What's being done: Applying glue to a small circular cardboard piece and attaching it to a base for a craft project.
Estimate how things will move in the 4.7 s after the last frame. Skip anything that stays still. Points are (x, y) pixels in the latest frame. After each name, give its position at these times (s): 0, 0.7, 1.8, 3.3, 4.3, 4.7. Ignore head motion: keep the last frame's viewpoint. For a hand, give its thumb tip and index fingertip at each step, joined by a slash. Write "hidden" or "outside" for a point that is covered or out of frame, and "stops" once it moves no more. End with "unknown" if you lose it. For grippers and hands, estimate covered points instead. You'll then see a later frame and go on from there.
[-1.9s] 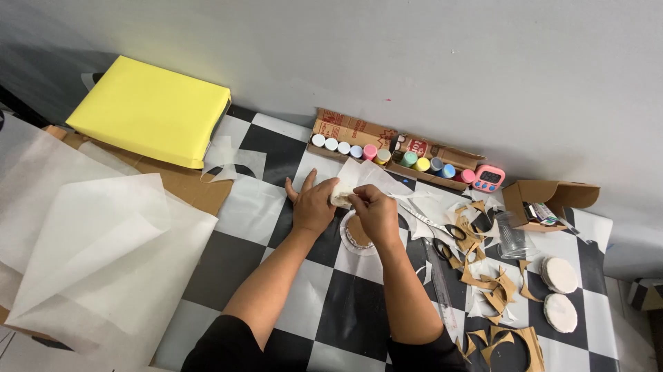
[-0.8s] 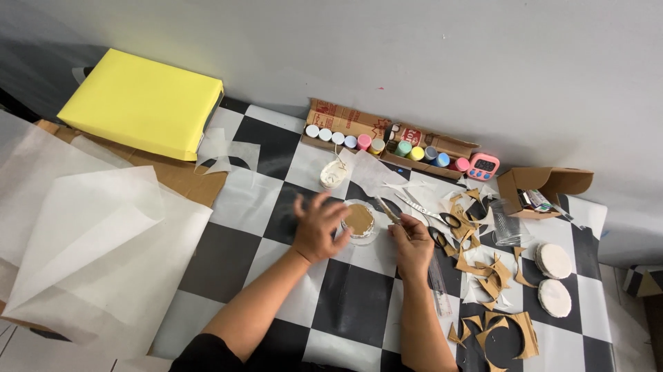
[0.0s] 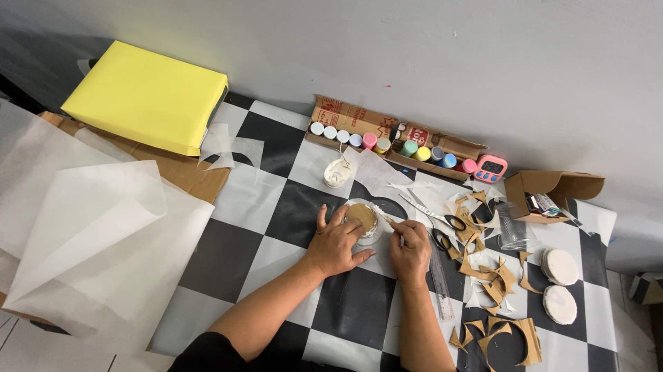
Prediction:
flat glue spreader stick: (386, 219) (371, 217) (385, 224) (385, 212) (371, 214) (370, 216)
left hand: (374, 252)/(363, 232) (373, 252)/(363, 232) (373, 251)/(362, 232) (379, 244)/(366, 229) (368, 238)/(359, 231) (367, 239)/(358, 231)
right hand: (400, 230)/(393, 224) (380, 229)/(375, 223) (393, 239)/(387, 231) (397, 227)/(395, 219) (382, 227)/(375, 221) (378, 228)/(371, 223)

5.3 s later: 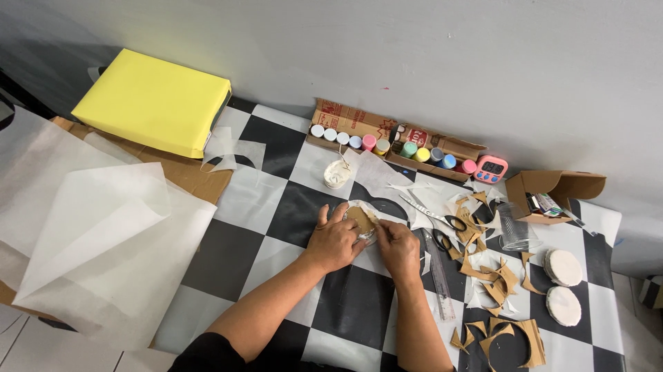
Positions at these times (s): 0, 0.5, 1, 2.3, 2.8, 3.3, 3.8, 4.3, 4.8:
flat glue spreader stick: (373, 219) (375, 213) (366, 197) (363, 184) (383, 217) (369, 218) (371, 220) (367, 221) (360, 223)
left hand: (368, 241)/(359, 231) (369, 244)/(359, 235) (341, 196)/(318, 166) (339, 193)/(333, 161) (343, 224)/(342, 214) (365, 260)/(355, 234) stops
right hand: (378, 226)/(379, 222) (382, 225)/(382, 221) (386, 207)/(387, 200) (373, 191)/(374, 185) (397, 225)/(399, 218) (383, 227)/(381, 223) (379, 228)/(379, 222) (375, 232)/(374, 227) (373, 234)/(373, 228)

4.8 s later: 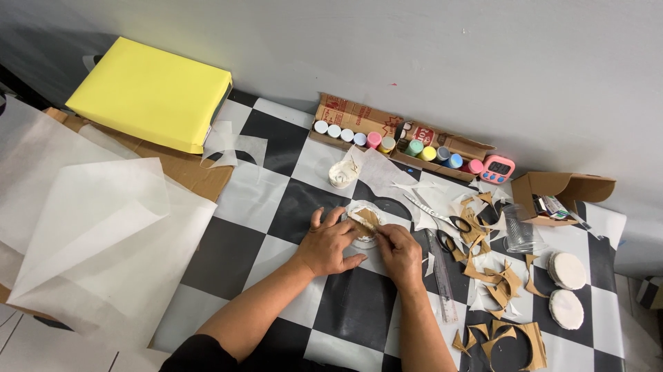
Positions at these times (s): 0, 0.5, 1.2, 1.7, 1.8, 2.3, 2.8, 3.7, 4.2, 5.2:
flat glue spreader stick: (364, 222) (366, 224) (384, 221) (362, 225) (363, 224) (383, 220) (374, 222) (394, 226) stops
right hand: (377, 234)/(377, 228) (381, 233)/(379, 227) (392, 231)/(392, 224) (375, 234)/(373, 229) (376, 234)/(375, 228) (391, 229)/(390, 223) (383, 231)/(383, 227) (402, 237)/(401, 231) (410, 243)/(407, 234) (400, 242)/(399, 235)

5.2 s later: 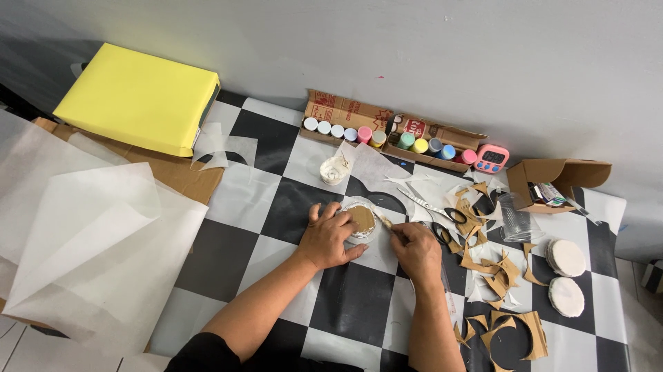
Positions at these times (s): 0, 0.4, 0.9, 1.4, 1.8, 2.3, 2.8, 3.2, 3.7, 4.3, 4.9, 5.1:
flat glue spreader stick: (385, 221) (383, 224) (385, 235) (387, 235) (385, 237) (369, 238) (371, 237) (380, 239) (388, 228) (388, 229) (390, 230) (396, 222)
left hand: (366, 246)/(355, 231) (368, 246)/(355, 231) (367, 246)/(355, 230) (365, 246)/(355, 230) (361, 240)/(355, 229) (352, 230)/(350, 194) (351, 229)/(347, 192) (351, 230)/(347, 192) (354, 232)/(348, 193) (354, 232)/(349, 193) (355, 234)/(350, 194) (349, 231)/(343, 191)
right hand: (394, 237)/(393, 230) (392, 238)/(389, 230) (402, 247)/(397, 239) (403, 246)/(398, 240) (401, 248)/(397, 240) (385, 246)/(379, 242) (391, 247)/(385, 243) (399, 248)/(392, 244) (403, 243)/(398, 235) (406, 242)/(399, 233) (405, 243)/(402, 232) (408, 239)/(406, 225)

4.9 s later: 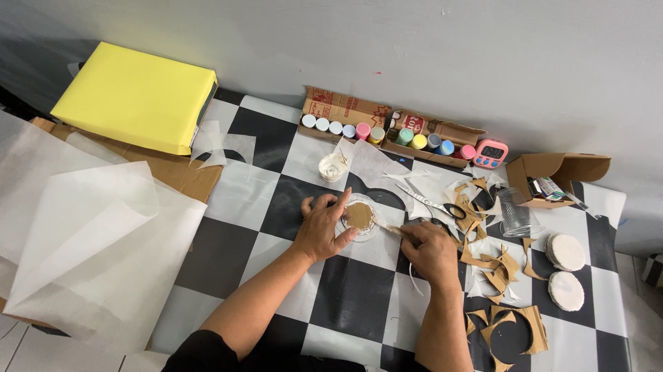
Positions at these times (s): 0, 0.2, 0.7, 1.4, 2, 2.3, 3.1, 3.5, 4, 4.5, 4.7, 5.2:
flat glue spreader stick: (390, 226) (395, 218) (343, 168) (350, 162) stops
left hand: (354, 231)/(349, 191) (348, 227)/(341, 188) (329, 199)/(322, 183) (364, 242)/(359, 220) (353, 226)/(359, 223) (352, 227)/(359, 224) (355, 228)/(358, 225) (352, 223)/(358, 224) stops
right hand: (404, 239)/(401, 228) (407, 235)/(405, 221) (358, 171)/(354, 171) (392, 242)/(384, 239) (386, 246)/(374, 234) (384, 245)/(373, 231) (389, 235)/(374, 228) (403, 241)/(389, 238) (389, 241)/(372, 239) (381, 243)/(371, 234) stops

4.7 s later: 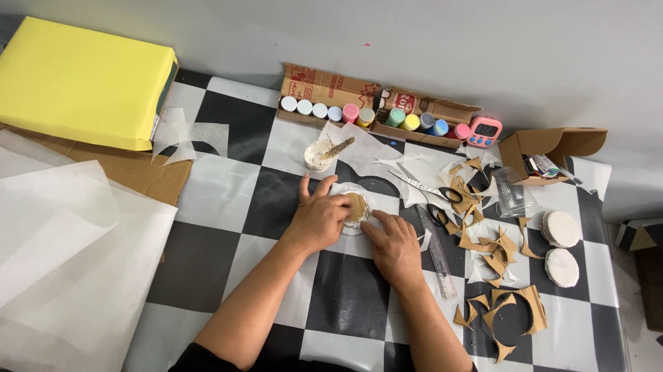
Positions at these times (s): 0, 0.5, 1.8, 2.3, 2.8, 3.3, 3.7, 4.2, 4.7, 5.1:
right hand: (376, 233)/(364, 225) (377, 230)/(364, 225) (376, 232)/(367, 221) (382, 229)/(369, 219) (387, 230)/(373, 219) (382, 229)/(370, 216) (380, 221)/(371, 216) (383, 221)/(374, 214) (378, 221)/(370, 212) (371, 214)/(371, 212)

